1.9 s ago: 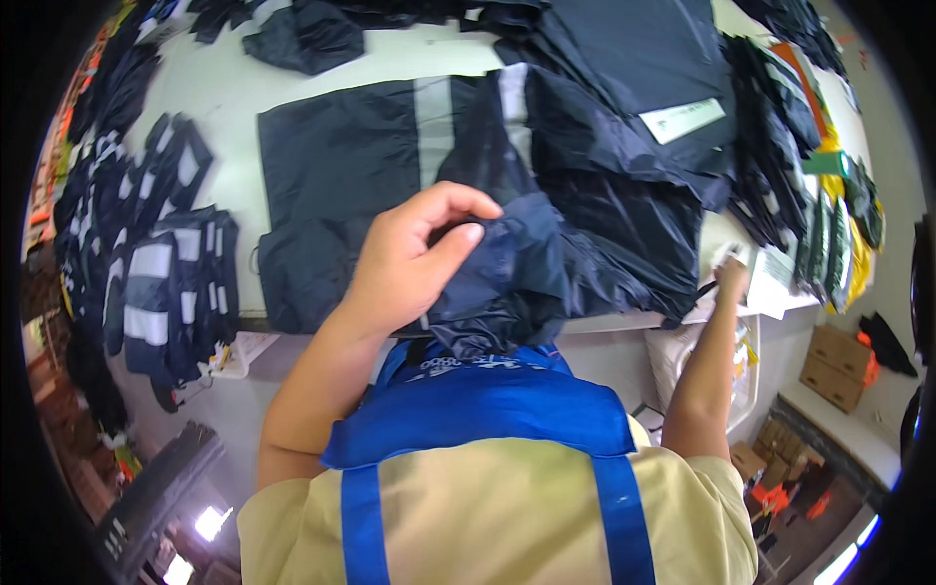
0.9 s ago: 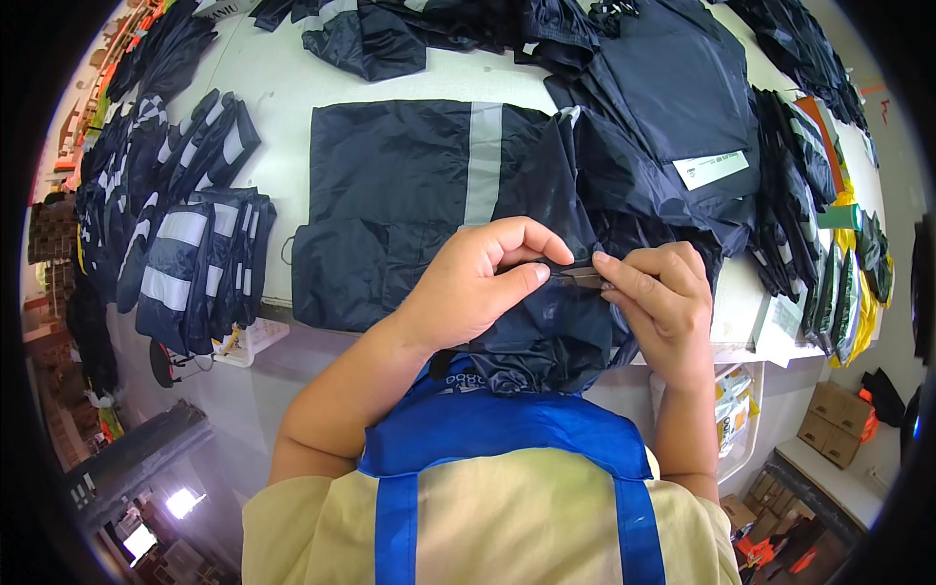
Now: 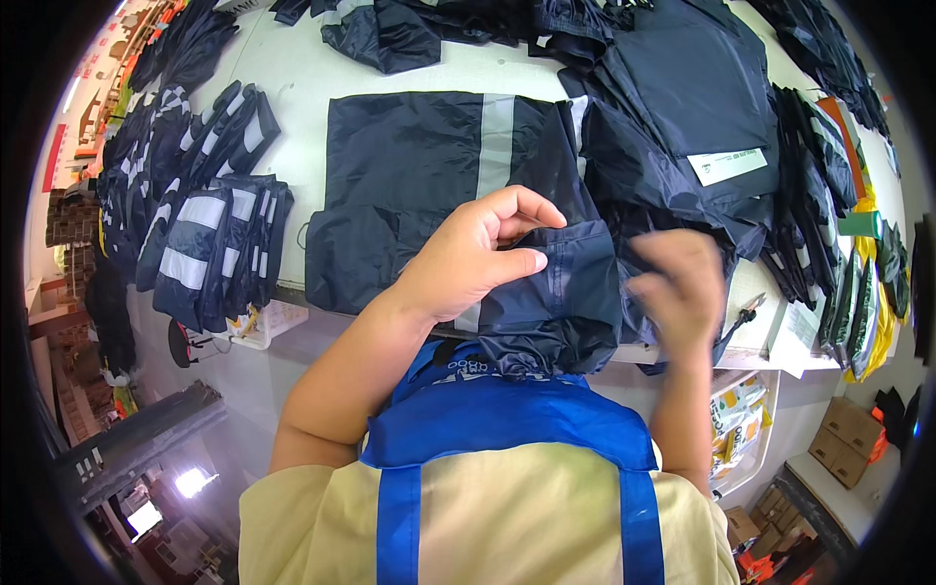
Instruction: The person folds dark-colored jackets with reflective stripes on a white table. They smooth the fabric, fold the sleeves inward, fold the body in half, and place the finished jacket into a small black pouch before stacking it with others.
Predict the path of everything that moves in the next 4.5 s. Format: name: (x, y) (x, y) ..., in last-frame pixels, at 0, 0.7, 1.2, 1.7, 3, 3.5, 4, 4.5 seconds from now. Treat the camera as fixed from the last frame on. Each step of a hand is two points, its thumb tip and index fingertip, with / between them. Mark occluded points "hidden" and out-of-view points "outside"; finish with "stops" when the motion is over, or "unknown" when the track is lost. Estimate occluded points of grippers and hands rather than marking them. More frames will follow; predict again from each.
dark navy jacket with reflective stripes: (505, 212) (440, 202) (444, 192) (505, 215) (488, 207) (465, 191) (465, 189) (477, 199)
left hand: (547, 261)/(562, 226) (552, 285)/(565, 273) (545, 284)/(526, 209) (364, 163)/(365, 165) (447, 133)/(419, 118) (371, 118)/(363, 107) (351, 95)/(359, 100) (371, 107)/(364, 108)
right hand: (654, 264)/(662, 240) (569, 262)/(584, 226) (596, 178)/(598, 174) (630, 200)/(657, 158) (623, 120)/(633, 123) (615, 115)/(624, 119) (610, 113)/(618, 116) (602, 125)/(611, 111)

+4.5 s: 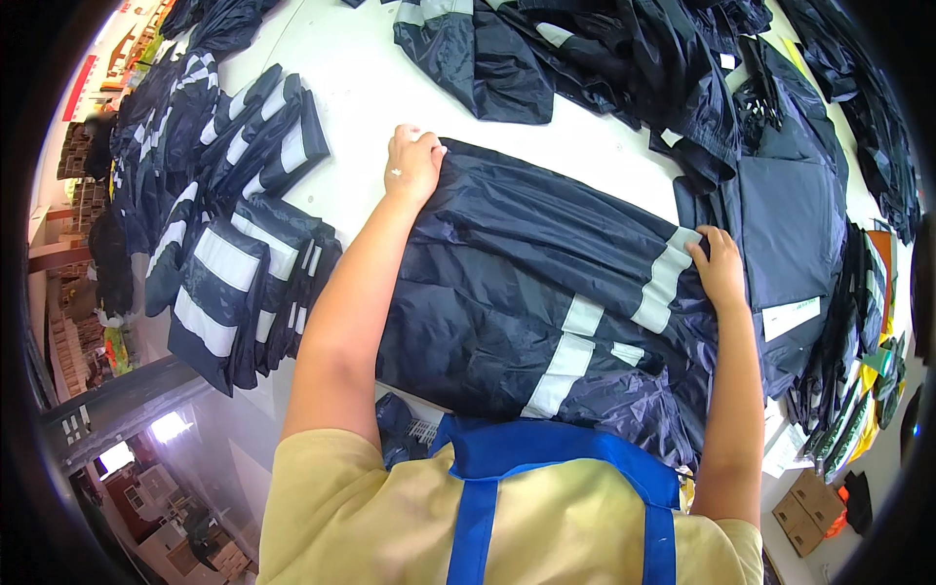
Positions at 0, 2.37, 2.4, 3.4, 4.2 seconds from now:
dark navy jacket with reflective stripes: (553, 300) (538, 390) (534, 395) (626, 399) (630, 392)
folded dark navy trousers: hidden hidden hidden (809, 409) (836, 376)
left hand: (443, 149)/(434, 148) (402, 363)/(405, 319) (412, 377)/(417, 322) (549, 389)/(558, 349) (540, 387)/(559, 355)
right hand: (693, 244)/(704, 229) (485, 352)/(506, 318) (490, 351)/(505, 316) (597, 351)/(617, 341) (815, 337)/(857, 330)

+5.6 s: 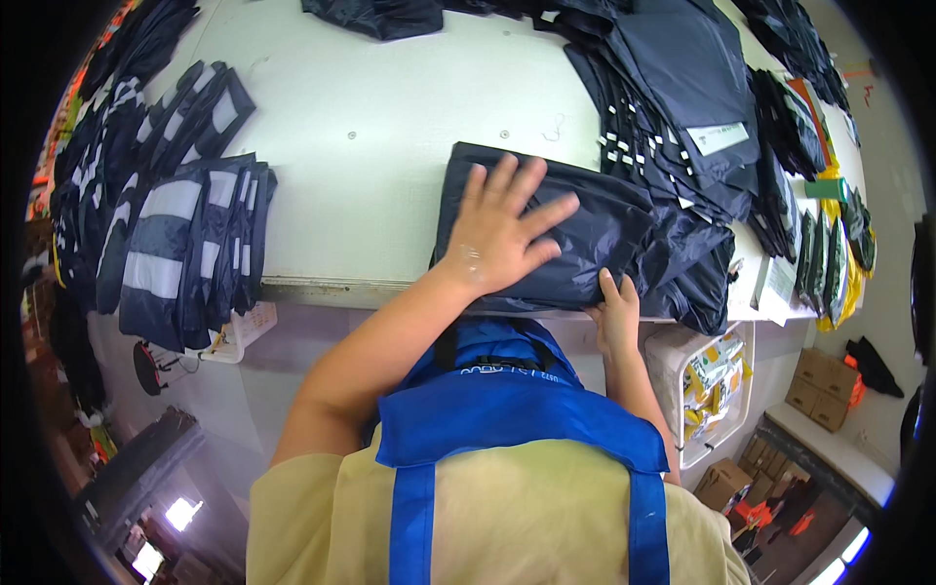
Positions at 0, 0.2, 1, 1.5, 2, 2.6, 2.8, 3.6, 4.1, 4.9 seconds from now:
dark navy jacket with reflective stripes: (676, 260) (668, 252) (681, 231) (586, 222) (538, 198) (533, 206) (529, 209) (516, 202) (517, 202) (510, 193)
left hand: (536, 239)/(545, 189) (546, 254)/(570, 214) (579, 283)/(607, 254) (594, 245)/(608, 214) (441, 221)/(470, 178) (457, 226)/(464, 204) (455, 220)/(464, 211) (473, 284)/(477, 269) (470, 271)/(469, 257) (472, 254)/(463, 238)
right hand: (606, 271)/(600, 273) (689, 263)/(688, 261) (747, 225)/(753, 213) (524, 289)/(550, 238) (460, 311)/(449, 258) (593, 299)/(595, 270) (559, 310)/(568, 279) (503, 239)/(525, 224) (496, 269)/(526, 218) (490, 253)/(522, 198)

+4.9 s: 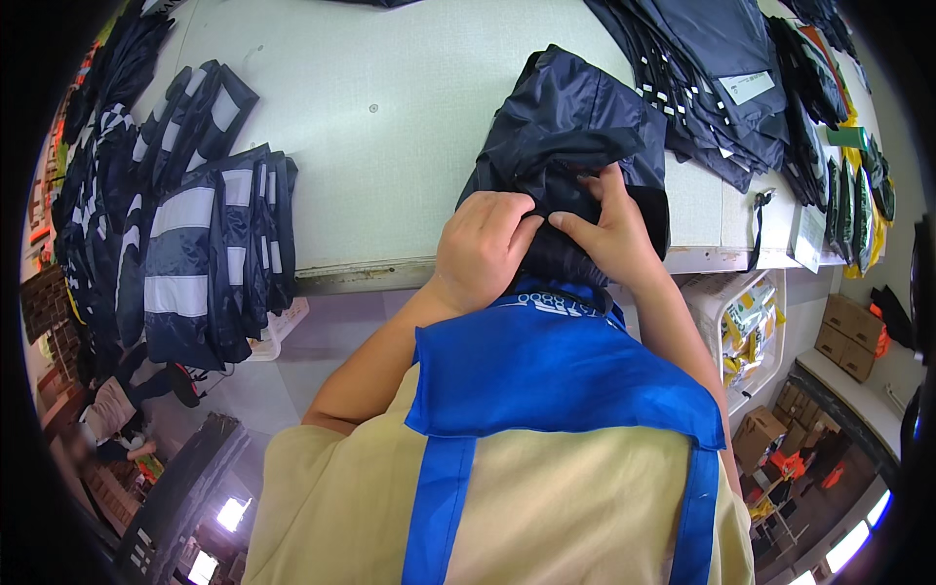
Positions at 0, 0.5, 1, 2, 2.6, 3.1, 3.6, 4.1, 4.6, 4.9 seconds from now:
dark navy jacket with reflective stripes: (570, 154) (572, 152) (580, 151) (589, 158) (585, 167) (558, 174) (549, 181) (584, 185) (693, 225) (730, 266)
black pouch with clear printed front: (717, 47) (717, 47) (717, 47) (717, 47) (717, 47) (717, 47) (717, 47) (717, 47) (717, 47) (715, 22)
left hand: (536, 220)/(528, 205) (530, 217)/(525, 216) (518, 197)/(511, 198) (523, 164)/(527, 163) (551, 266)/(544, 216) (555, 162)/(545, 120) (491, 174)/(487, 160) (572, 239)/(575, 232) (654, 160)/(666, 146) (701, 88)/(706, 81)
right hand: (555, 217)/(581, 157) (561, 221)/(577, 187) (561, 223)/(569, 223) (565, 238)/(564, 199) (553, 320)/(531, 308) (569, 193)/(608, 154) (596, 211)/(585, 199) (601, 243)/(645, 165) (680, 261)/(713, 228) (719, 299)/(732, 269)

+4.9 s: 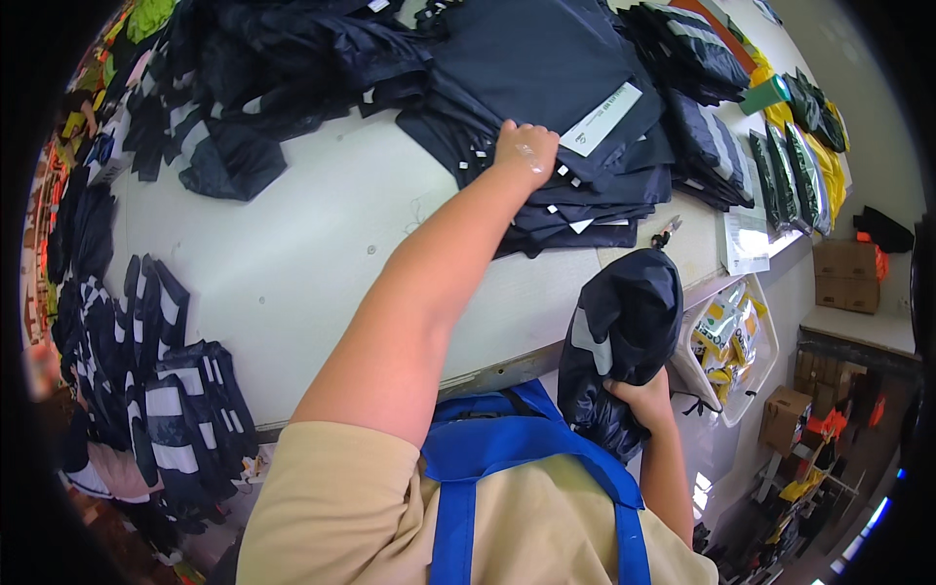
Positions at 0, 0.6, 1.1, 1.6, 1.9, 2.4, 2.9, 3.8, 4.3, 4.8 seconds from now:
dark navy jacket with reflective stripes: (619, 344) (574, 311) (531, 337) (496, 352) (526, 373) (541, 363) (529, 366) (501, 400) (501, 385) (550, 336)
black pouch with clear printed front: (534, 70) (446, 309) (406, 309) (380, 302) (388, 297) (436, 286) (464, 268) (423, 295) (418, 300) (430, 336)
left hand: (546, 154)/(551, 143) (402, 393)/(410, 381) (431, 363)/(441, 342) (394, 360)/(413, 336) (447, 382)/(450, 372) (457, 389)/(459, 385) (438, 355)/(431, 328) (397, 349)/(375, 327) (388, 334)/(352, 308) (428, 383)/(413, 369)
right hand: (607, 386)/(627, 342) (573, 355)/(600, 289) (558, 383)/(573, 325) (532, 387)/(532, 312) (518, 370)/(542, 307) (516, 348)/(538, 299) (515, 322)/(516, 291) (507, 383)/(498, 339) (505, 376)/(495, 345) (550, 282)/(531, 260)

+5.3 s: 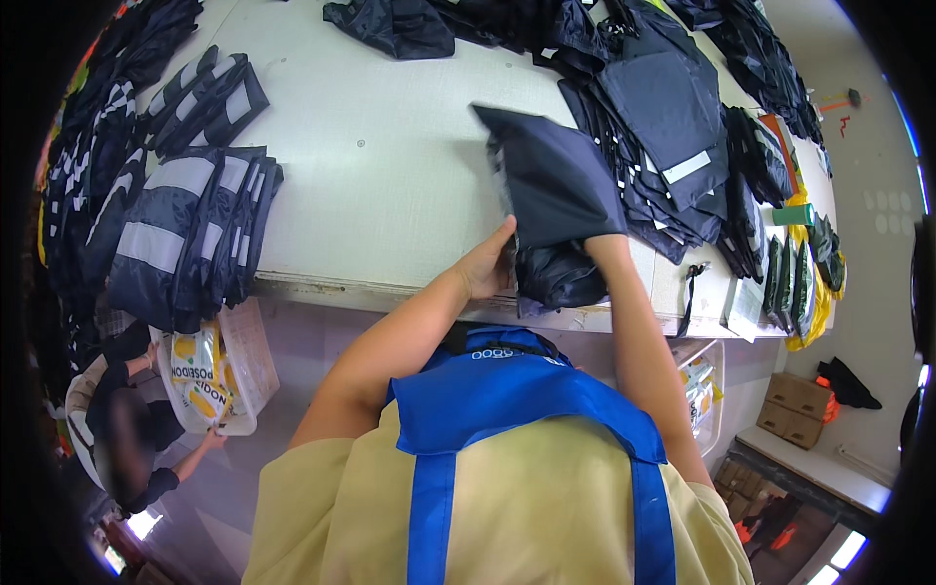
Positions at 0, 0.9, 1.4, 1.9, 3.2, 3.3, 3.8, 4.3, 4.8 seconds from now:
dark navy jacket with reflective stripes: (559, 271) (536, 288) (556, 274) (544, 291) (511, 299) (501, 279) (449, 265) (459, 254) (466, 262)
black pouch with clear printed front: (556, 178) (533, 187) (532, 181) (535, 197) (527, 202) (527, 185) (507, 194) (548, 257) (548, 274)
left hand: (507, 213)/(539, 230) (513, 252)/(522, 255) (542, 289)/(552, 263) (524, 278)/(481, 233) (481, 268)/(455, 215) (472, 232)/(453, 193) (438, 287)/(432, 272) (447, 252)/(454, 242) (448, 259)/(446, 251)
right hand: (583, 216)/(593, 186) (497, 184)/(511, 154) (504, 182)/(514, 147) (514, 193)/(517, 161) (560, 277)/(568, 262) (559, 265)/(562, 257) (559, 177)/(571, 156) (600, 237)/(617, 229) (490, 213)/(474, 189)

